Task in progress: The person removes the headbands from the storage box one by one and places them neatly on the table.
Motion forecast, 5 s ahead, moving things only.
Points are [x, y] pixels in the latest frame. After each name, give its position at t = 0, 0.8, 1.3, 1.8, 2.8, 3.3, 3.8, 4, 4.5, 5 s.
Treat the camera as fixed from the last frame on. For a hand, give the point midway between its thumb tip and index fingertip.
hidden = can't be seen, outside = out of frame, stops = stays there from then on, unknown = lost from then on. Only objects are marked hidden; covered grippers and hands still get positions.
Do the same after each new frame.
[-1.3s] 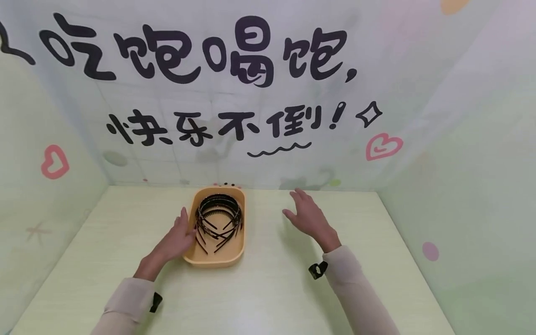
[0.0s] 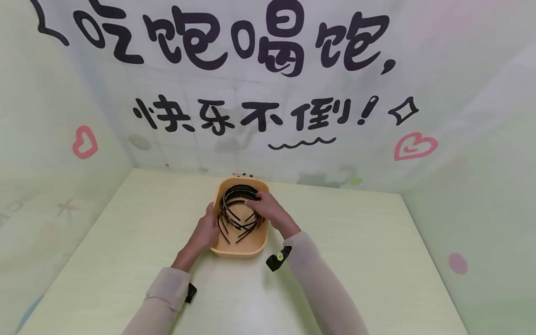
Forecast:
thin black headband: [240, 204] [237, 202] [236, 199] [250, 189] [287, 197] [286, 207] stops
right hand: [245, 196] [244, 194] [247, 194] [261, 191] [295, 194] [295, 202] [294, 203] [293, 205] [293, 197] [251, 198]

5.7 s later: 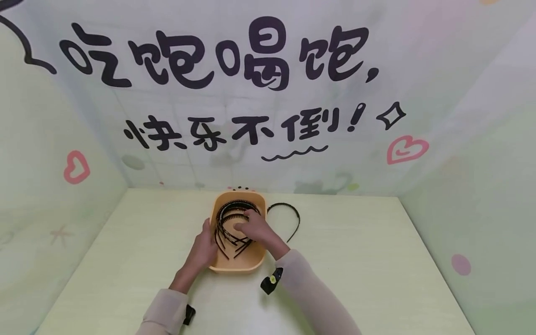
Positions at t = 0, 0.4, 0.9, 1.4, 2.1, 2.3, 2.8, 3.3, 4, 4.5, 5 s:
black comb-toothed headband: hidden hidden [235, 218] [235, 216] [231, 215] [229, 214] [232, 209] [241, 199] [276, 200] [289, 209] [305, 213]
right hand: [232, 218] [230, 217] [236, 210] [245, 202] [240, 205] [236, 205] [237, 205] [252, 200] [282, 199] [298, 206] [313, 211]

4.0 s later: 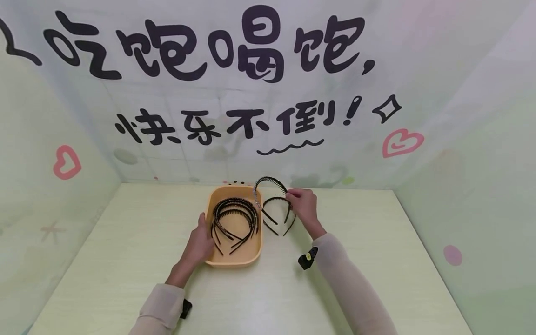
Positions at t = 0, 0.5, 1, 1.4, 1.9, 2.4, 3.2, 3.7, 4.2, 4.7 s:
black comb-toothed headband: [271, 195] [285, 202] [300, 207] [310, 208] [314, 211] stops
right hand: [278, 193] [294, 200] [308, 205] [319, 206] [324, 209] [326, 207] [248, 212] [233, 214] [229, 215] [228, 213]

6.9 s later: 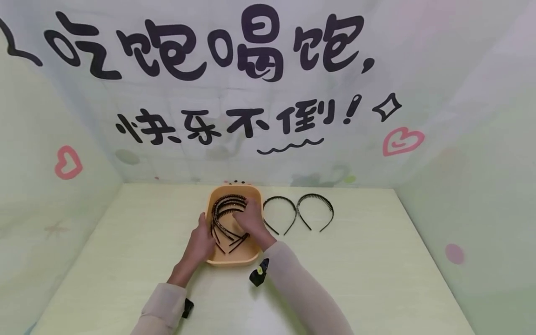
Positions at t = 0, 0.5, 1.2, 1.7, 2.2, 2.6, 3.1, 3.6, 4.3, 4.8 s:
right hand: [232, 205] [233, 206] [230, 203] [237, 204] [238, 202] [235, 203] [232, 203] [238, 204] [245, 202] [252, 203]

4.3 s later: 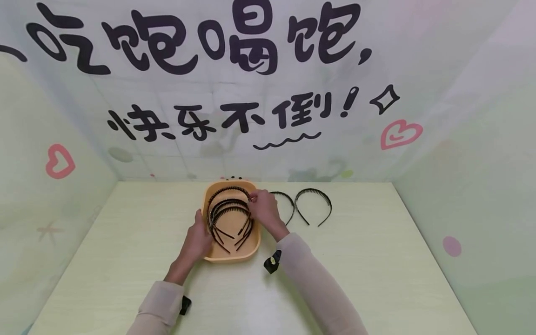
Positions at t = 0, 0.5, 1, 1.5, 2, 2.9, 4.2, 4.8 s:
wide black ridged headband: [229, 207] [236, 206] [245, 211] [248, 210] [270, 204] [315, 203] [347, 202] [354, 205]
right hand: [242, 198] [249, 198] [258, 203] [261, 204] [281, 200] [323, 196] [355, 197] [363, 200]

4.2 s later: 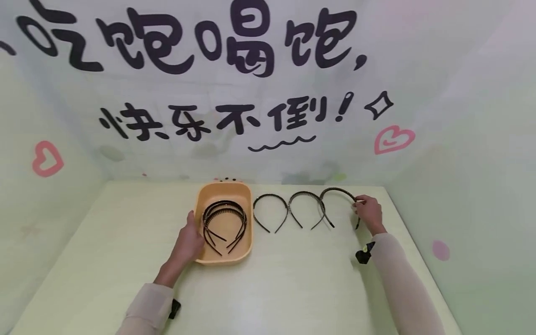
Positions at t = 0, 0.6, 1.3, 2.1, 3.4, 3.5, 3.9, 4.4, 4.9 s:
right hand: [348, 201] [357, 204] [356, 205] [355, 206] [266, 202] [253, 203] [224, 205] [219, 206] [223, 204]

